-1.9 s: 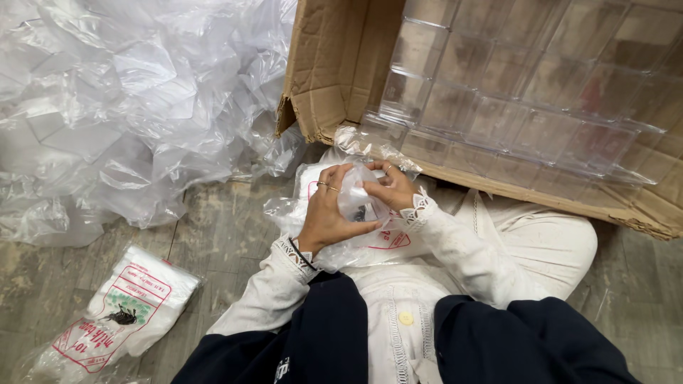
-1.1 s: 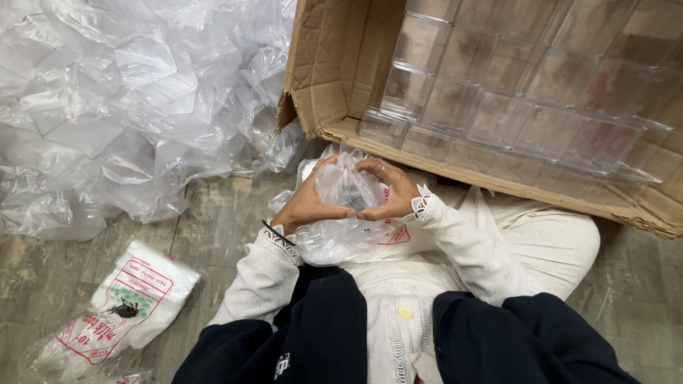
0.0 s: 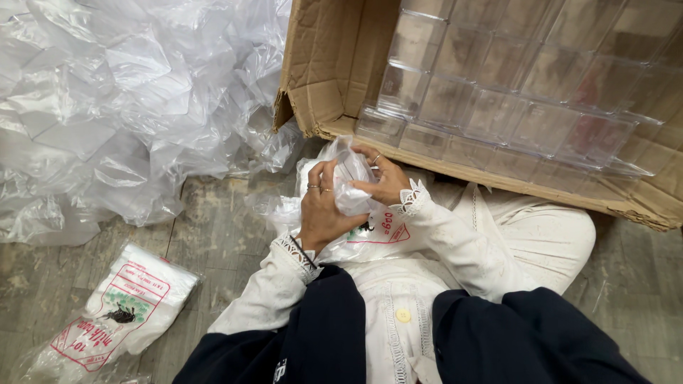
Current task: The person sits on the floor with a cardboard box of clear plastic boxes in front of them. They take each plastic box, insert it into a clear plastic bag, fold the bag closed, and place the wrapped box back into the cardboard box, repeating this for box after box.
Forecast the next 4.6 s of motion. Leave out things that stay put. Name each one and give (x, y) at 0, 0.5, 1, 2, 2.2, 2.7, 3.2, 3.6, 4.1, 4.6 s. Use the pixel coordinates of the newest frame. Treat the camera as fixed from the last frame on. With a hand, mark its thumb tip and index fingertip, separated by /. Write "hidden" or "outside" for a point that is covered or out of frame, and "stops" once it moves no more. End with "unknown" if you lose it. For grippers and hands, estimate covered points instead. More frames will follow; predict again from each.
bunch of clear plastic bags: (347, 187) (342, 183) (326, 214) (348, 212) (350, 212) (343, 210) (336, 215) (309, 245) (225, 252) (309, 186)
clear plastic box in a bag: (352, 181) (344, 177) (340, 191) (352, 193) (354, 193) (349, 188) (339, 182) (316, 181) (197, 212) (204, 197)
left hand: (365, 214)/(335, 159) (363, 199)/(326, 147) (342, 213)/(328, 155) (363, 223)/(330, 167) (363, 222)/(332, 167) (362, 217)/(328, 157) (353, 224)/(308, 158) (307, 212)/(307, 197) (192, 206)/(199, 207) (320, 162)/(332, 146)
right hand: (352, 186)/(354, 149) (361, 197)/(364, 156) (363, 224)/(354, 172) (360, 200)/(356, 165) (360, 204)/(358, 169) (361, 208)/(358, 170) (376, 181)/(370, 164) (335, 194)/(340, 158) (334, 232)/(328, 198) (358, 215)/(354, 164)

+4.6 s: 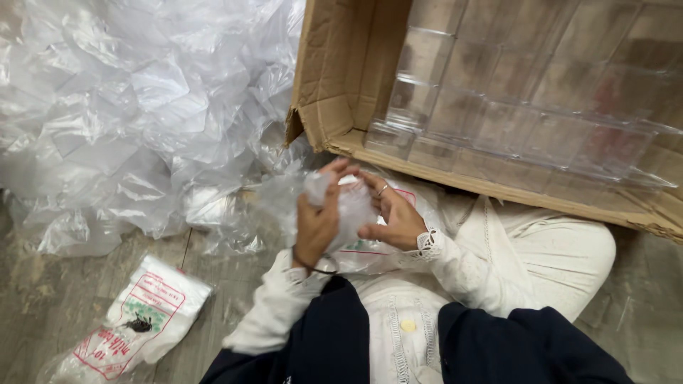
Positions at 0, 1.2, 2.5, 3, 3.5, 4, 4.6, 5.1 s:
bunch of clear plastic bags: (320, 203) (431, 188) (464, 163) (332, 243) (363, 262) (230, 237) (329, 218) (441, 183)
clear plastic box: hidden (523, 127) (509, 122) (349, 219) (389, 230) (187, 203) (199, 202) (199, 202)
left hand: (332, 180)/(343, 164) (451, 168)/(433, 183) (489, 95)/(483, 101) (317, 203)/(322, 195) (332, 242)/(346, 243) (197, 196)/(198, 204) (346, 203)/(349, 194) (458, 168)/(459, 146)
right hand: (368, 231)/(364, 182) (470, 162)/(460, 147) (551, 99)/(544, 113) (379, 195)/(374, 198) (367, 192)/(367, 195) (409, 200)/(410, 197) (531, 151)/(559, 113) (479, 174)/(473, 163)

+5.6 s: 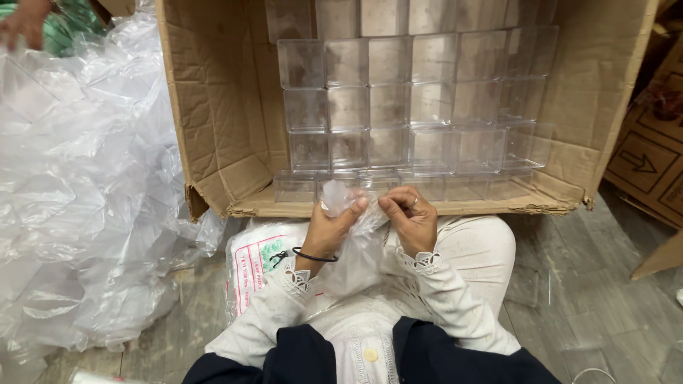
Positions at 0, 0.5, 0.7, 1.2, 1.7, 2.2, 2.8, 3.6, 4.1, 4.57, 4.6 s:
bunch of clear plastic bags: (352, 235) (367, 261) (381, 229) (388, 207) (332, 256) (254, 315) (129, 311) (364, 184) (405, 186) (327, 195) (325, 196)
clear plastic box: (388, 147) (388, 147) (388, 147) (425, 127) (358, 217) (268, 275) (77, 292) (84, 288) stops
clear plastic box: hidden hidden hidden hidden hidden hidden hidden (531, 140) (520, 133) (392, 148) (392, 150)
left hand: (362, 205)/(358, 204) (345, 204)/(351, 213) (372, 169)/(380, 168) (399, 134)/(399, 135) (324, 206)/(334, 190) (214, 301)/(243, 281) (113, 293)/(90, 319) (417, 150)/(405, 146) (449, 146)/(433, 142) (344, 155)/(330, 153) (343, 153)/(330, 149)
right hand: (385, 203)/(384, 203) (426, 202)/(421, 204) (445, 176)/(442, 168) (455, 135)/(449, 144) (395, 186)/(386, 194) (282, 226)/(288, 230) (412, 161)/(429, 143) (510, 134)/(565, 122) (497, 133)/(538, 120) (386, 155)/(421, 134) (388, 154)/(423, 131)

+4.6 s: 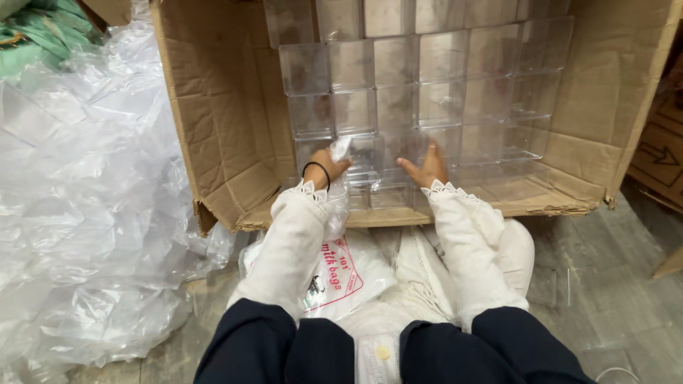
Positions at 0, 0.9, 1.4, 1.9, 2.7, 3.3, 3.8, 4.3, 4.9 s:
bunch of clear plastic bags: (335, 203) (326, 266) (330, 284) (339, 202) (301, 329) (150, 324) (243, 273) (293, 260) (320, 263)
clear plastic box: (401, 153) (353, 164) (353, 164) (355, 156) (322, 280) (78, 284) (59, 302) stops
left hand: (351, 158)/(337, 154) (326, 232)/(323, 240) (295, 259)/(300, 272) (339, 131)/(336, 133) (295, 282)/(308, 281) (79, 292)/(77, 299) (194, 264)/(207, 236) (272, 240)/(276, 238) (311, 234)/(312, 241)
right hand: (398, 157)/(433, 132) (351, 226)/(349, 228) (380, 236)/(376, 230) (374, 131)/(378, 132) (317, 228)/(313, 231) (285, 249)/(288, 244) (268, 257)/(269, 250) (312, 215)/(309, 218) (339, 231)/(337, 232)

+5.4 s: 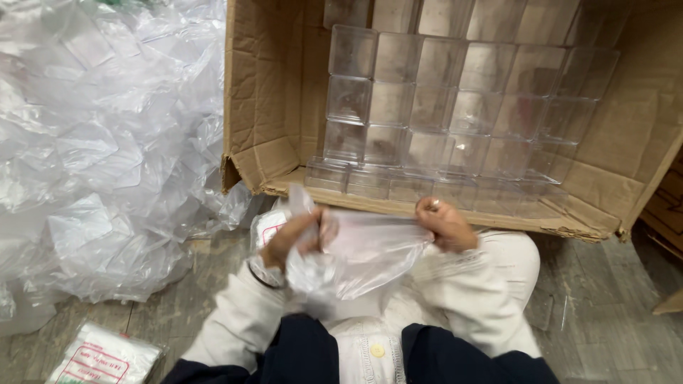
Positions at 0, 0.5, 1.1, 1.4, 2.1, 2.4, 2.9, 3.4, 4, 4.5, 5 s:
bunch of clear plastic bags: (347, 254) (407, 200) (333, 287) (234, 306) (249, 232) (261, 234) (317, 232) (325, 239) (267, 267) (236, 261) (240, 261)
clear plastic box: (427, 149) (436, 135) (327, 248) (230, 261) (200, 242) stops
clear plastic box: (327, 175) (327, 175) (327, 175) (327, 175) (327, 175) (327, 175) (327, 175) (327, 175) (327, 175) (330, 164) (329, 157)
left hand: (333, 213)/(339, 227) (415, 127)/(414, 134) (314, 242)/(314, 257) (209, 265)/(224, 264) (233, 210)/(241, 190) (257, 196)/(271, 175) (326, 211)/(321, 207) (335, 219)/(328, 209) (285, 245)/(287, 256) (249, 233)/(255, 238) (250, 233)/(255, 244)
right hand: (415, 217)/(413, 216) (468, 135)/(465, 152) (328, 204)/(325, 199) (298, 229)/(301, 228) (282, 230)/(279, 211) (319, 226)/(326, 206) (351, 207)/(351, 198) (357, 209)/(355, 211) (324, 188)/(331, 155) (325, 187)/(306, 172) (326, 176)/(310, 153)

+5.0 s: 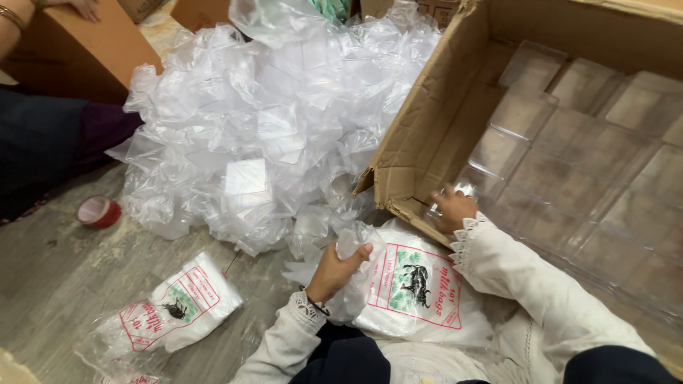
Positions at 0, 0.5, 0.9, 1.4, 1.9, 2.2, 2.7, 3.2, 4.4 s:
bunch of clear plastic bags: (350, 267) (379, 257) (425, 274) (452, 287) (456, 290) (453, 307) (491, 227) (415, 280) (349, 285)
clear plastic box: (450, 205) (537, 187) (540, 226) (540, 226) (540, 226) (540, 226) (536, 227) (463, 259) (403, 272)
left hand: (369, 246)/(365, 257) (406, 247)/(399, 259) (452, 256)/(444, 261) (467, 268)/(463, 278) (473, 270)/(464, 275) (464, 276)/(470, 286) (525, 192)/(524, 188) (430, 224)/(439, 233) (377, 263)/(380, 265)
right hand: (439, 221)/(433, 194) (512, 210)/(517, 190) (472, 255)/(473, 238) (491, 275)/(484, 281) (498, 283)/(493, 283) (514, 284)/(507, 294) (571, 225)/(569, 234) (505, 256)/(491, 265) (423, 285)/(427, 268)

